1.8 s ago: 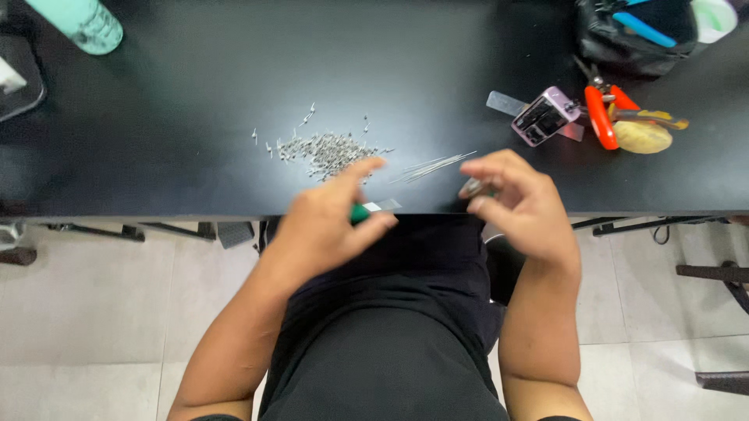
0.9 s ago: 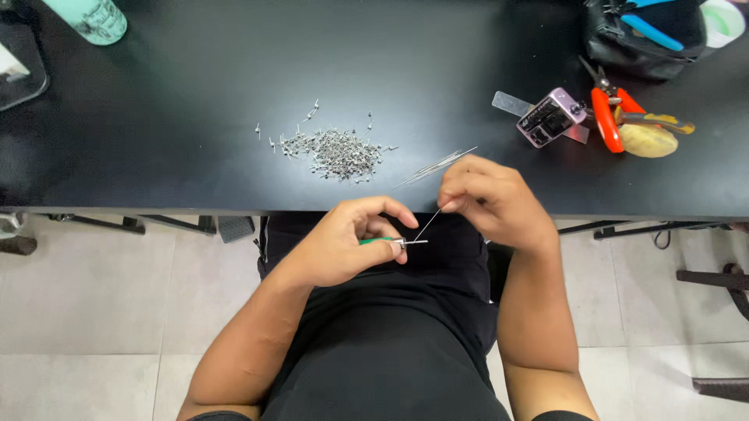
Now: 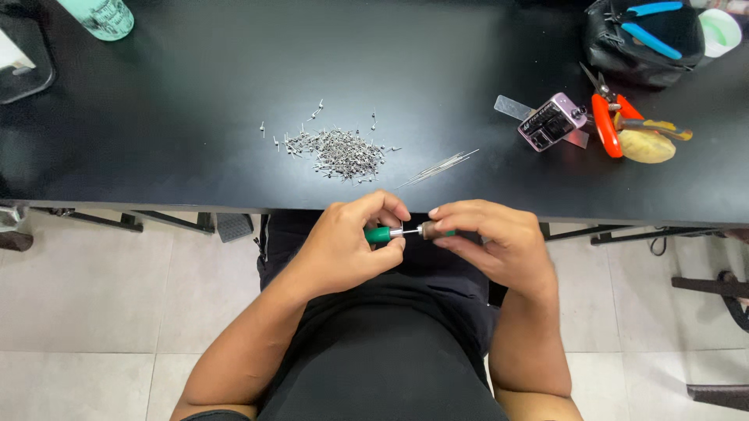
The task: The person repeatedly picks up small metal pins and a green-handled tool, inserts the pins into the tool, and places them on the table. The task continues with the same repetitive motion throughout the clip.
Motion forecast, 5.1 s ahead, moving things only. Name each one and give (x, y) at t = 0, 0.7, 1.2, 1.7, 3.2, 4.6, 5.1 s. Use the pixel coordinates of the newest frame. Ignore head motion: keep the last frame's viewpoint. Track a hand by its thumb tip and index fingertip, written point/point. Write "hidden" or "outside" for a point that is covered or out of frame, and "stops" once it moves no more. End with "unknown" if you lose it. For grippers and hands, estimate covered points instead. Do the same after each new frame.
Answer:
green-handled tool with thin steel shaft: (379, 235) (387, 242) (385, 246) (387, 240) (315, 157) (391, 254) (392, 231)
green-handled tool with brown metal socket: (435, 230) (425, 239) (423, 245) (424, 240) hidden hidden (466, 213)
thin metal pin: (401, 227) (403, 246) (403, 253) (409, 238) hidden hidden hidden
thin metal pin: hidden hidden hidden hidden hidden (424, 252) (418, 214)
left hand: (398, 240)/(402, 219) (393, 244)/(401, 239) (392, 246)/(403, 241) (395, 244)/(418, 219) (348, 159)/(342, 130) (419, 262)/(435, 250) (411, 238)/(421, 220)
right hand: (436, 237)/(434, 228) (427, 242)/(422, 223) (420, 258)/(417, 244) (430, 234)/(422, 239) (453, 161)/(456, 162) (434, 235)/(437, 238) (460, 226)/(451, 194)

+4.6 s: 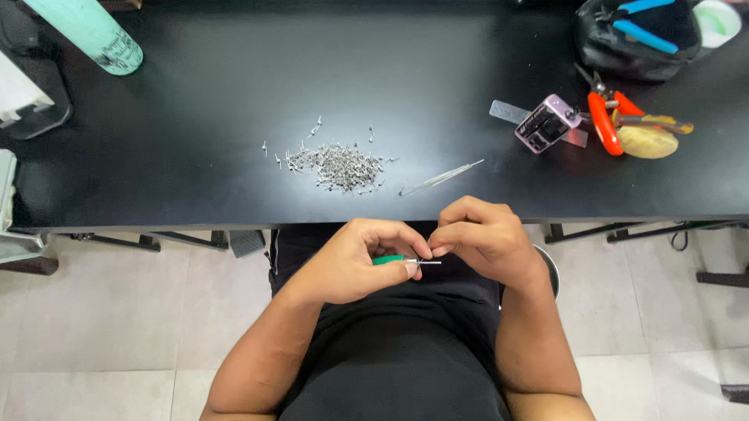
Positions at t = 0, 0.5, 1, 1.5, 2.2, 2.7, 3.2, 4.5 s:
green-handled tool with thin steel shaft: (390, 261) (389, 239) (392, 241) (400, 250) (392, 246) (395, 249) (347, 196) (391, 242)
green-handled tool with brown metal socket: hidden (462, 217) (440, 235) (440, 247) (432, 243) (434, 249) (511, 170) (466, 206)
thin metal pin: (423, 257) (414, 221) (415, 218) (419, 234) (413, 238) (418, 248) hidden hidden
left hand: (417, 267)/(432, 255) (409, 244)/(418, 226) (410, 246)/(416, 228) (414, 257)/(428, 231) (401, 249)/(424, 222) (399, 250)/(425, 215) (366, 196)/(363, 151) (408, 247)/(420, 229)
right hand: (431, 240)/(435, 243) (457, 230)/(446, 199) (447, 240)/(444, 252) (450, 222)/(452, 269) (434, 238)/(429, 239) (436, 230)/(437, 264) (485, 177)/(478, 151) (452, 215)/(438, 191)

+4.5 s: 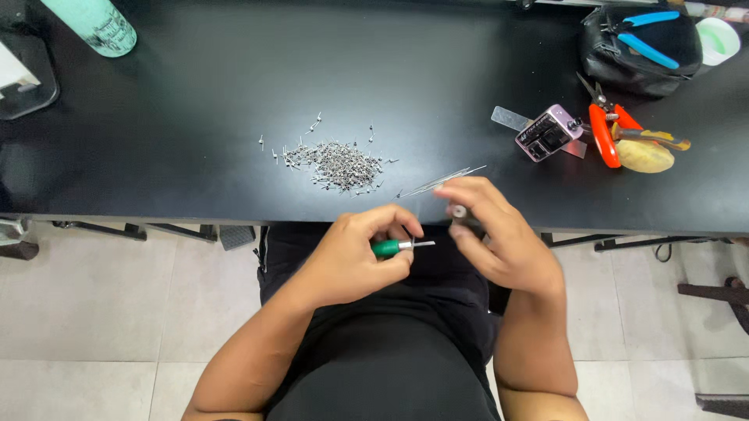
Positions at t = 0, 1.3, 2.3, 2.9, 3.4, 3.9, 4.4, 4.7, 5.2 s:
green-handled tool with thin steel shaft: (387, 248) (385, 255) (387, 254) (316, 174) (373, 232) (391, 256) (382, 242) (383, 251) (386, 253)
green-handled tool with brown metal socket: (465, 215) (423, 254) (424, 253) hidden hidden hidden (447, 238) (427, 246) (423, 249)
thin metal pin: (413, 240) (405, 266) (410, 252) hidden hidden hidden hidden hidden hidden
thin metal pin: hidden hidden hidden hidden (445, 173) (425, 249) (404, 227) (409, 229) (404, 259)
left hand: (405, 254)/(417, 236) (393, 255)/(409, 245) (394, 256)/(419, 216) (346, 169)/(329, 143) (400, 233)/(405, 211) (415, 264)/(431, 248) (403, 251)/(406, 227) (402, 257)/(410, 239) (391, 255)/(399, 248)
right hand: (450, 224)/(437, 199) (425, 259)/(421, 254) (429, 238)/(426, 273) (466, 179)/(463, 162) (463, 163)/(462, 167) (429, 232)/(431, 235) (438, 247)/(437, 234) (435, 253)/(432, 263) (434, 233)/(424, 232)

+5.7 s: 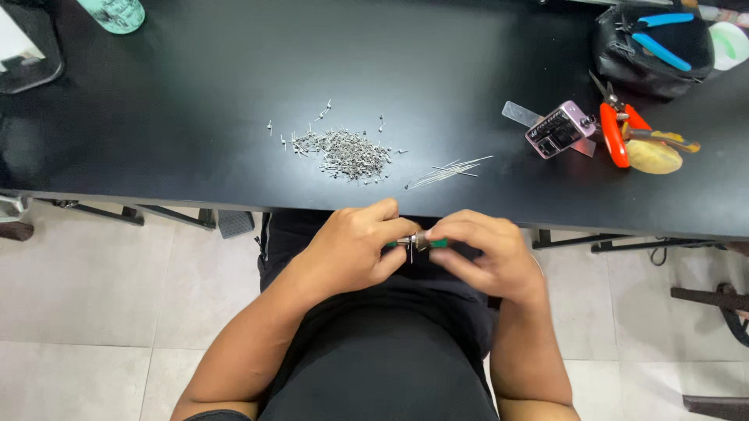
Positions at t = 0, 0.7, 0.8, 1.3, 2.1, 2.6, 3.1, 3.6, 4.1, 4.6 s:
green-handled tool with thin steel shaft: (392, 243) (393, 240) (389, 237) (327, 164) (400, 248) (394, 243) (390, 233) (400, 242) (393, 241) (391, 244)
green-handled tool with brown metal socket: (429, 242) (430, 240) (435, 237) hidden hidden (475, 207) (449, 229) (439, 242) (431, 239) (434, 245)
thin metal pin: (412, 250) (415, 239) (412, 235) hidden hidden hidden hidden hidden hidden hidden
thin metal pin: hidden hidden hidden hidden (435, 242) (425, 223) (413, 219) (420, 230) (412, 249) (415, 248)
left hand: (400, 243)/(410, 238) (401, 240)/(426, 205) (397, 246)/(417, 193) (355, 162)/(346, 139) (420, 253)/(440, 235) (414, 252)/(427, 232) (408, 240)/(416, 218) (413, 255)/(425, 222) (399, 242)/(409, 239) (401, 246)/(415, 244)
right hand: (431, 250)/(430, 240) (435, 231)/(427, 259) (438, 243)/(430, 230) (464, 184)/(463, 153) (438, 237)/(443, 230) (459, 217)/(447, 185) (448, 235)/(446, 230) (453, 217)/(451, 263) (439, 226)/(429, 226) (428, 254)/(426, 243)

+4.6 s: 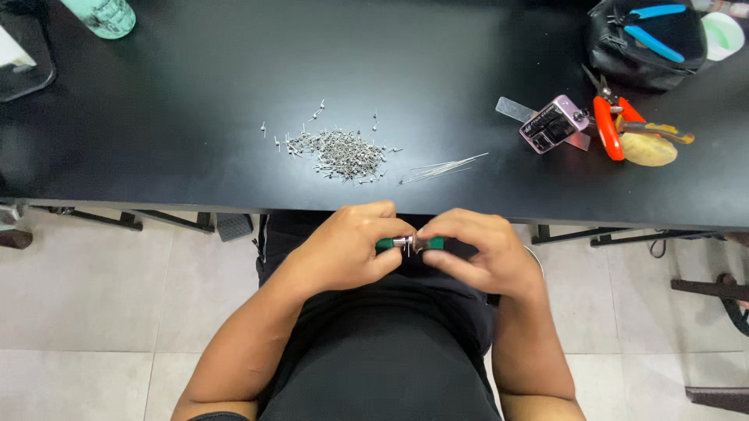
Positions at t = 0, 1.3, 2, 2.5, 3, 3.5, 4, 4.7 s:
green-handled tool with thin steel shaft: (386, 243) (372, 217) (388, 244) (386, 230) (394, 240) (390, 237) (391, 242) (381, 228)
green-handled tool with brown metal socket: (428, 243) hidden hidden (449, 228) (434, 240) (430, 238) (430, 240) (468, 212)
thin metal pin: hidden (442, 164) (425, 234) (408, 220) (415, 231) (410, 228) (412, 239) (406, 222)
left hand: (395, 245)/(410, 242) (402, 215)/(409, 194) (410, 252)/(428, 235) (405, 244)/(411, 216) (407, 250)/(410, 222) (396, 232)/(423, 202) (395, 243)/(414, 232) (397, 245)/(410, 179)
right hand: (423, 252)/(421, 241) (463, 152)/(465, 156) (434, 214)/(434, 215) (439, 234)/(439, 224) (440, 220)/(443, 258) (440, 219)/(449, 257) (438, 216)/(444, 258) (461, 221)/(456, 193)

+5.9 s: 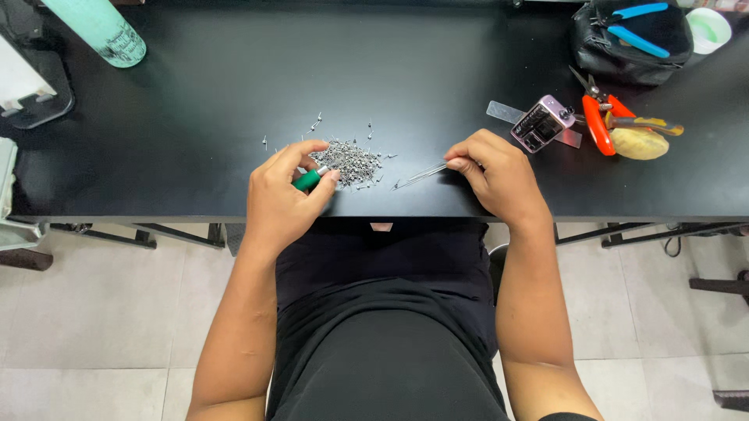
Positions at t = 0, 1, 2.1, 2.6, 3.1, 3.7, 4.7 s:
green-handled tool with thin steel shaft: (308, 180) (306, 182) (377, 252) (386, 263) (378, 236) (386, 242) (379, 249)
green-handled tool with brown metal socket: hidden hidden hidden hidden (440, 229) (428, 242) (417, 245)
thin metal pin: hidden (426, 173) (417, 246) (417, 258) (400, 222) (406, 230) (398, 251)
left hand: (332, 173)/(326, 147) (320, 182)/(324, 158) (400, 258)/(415, 231) (405, 270)/(422, 261) (402, 244)/(401, 223) (403, 259)/(405, 215) (387, 250)/(399, 247)
right hand: (446, 156)/(448, 161) (445, 161)/(447, 165) (423, 234)/(425, 234) (424, 245)/(425, 243) (433, 236)/(432, 224) (439, 220)/(436, 258) (414, 257)/(407, 243)

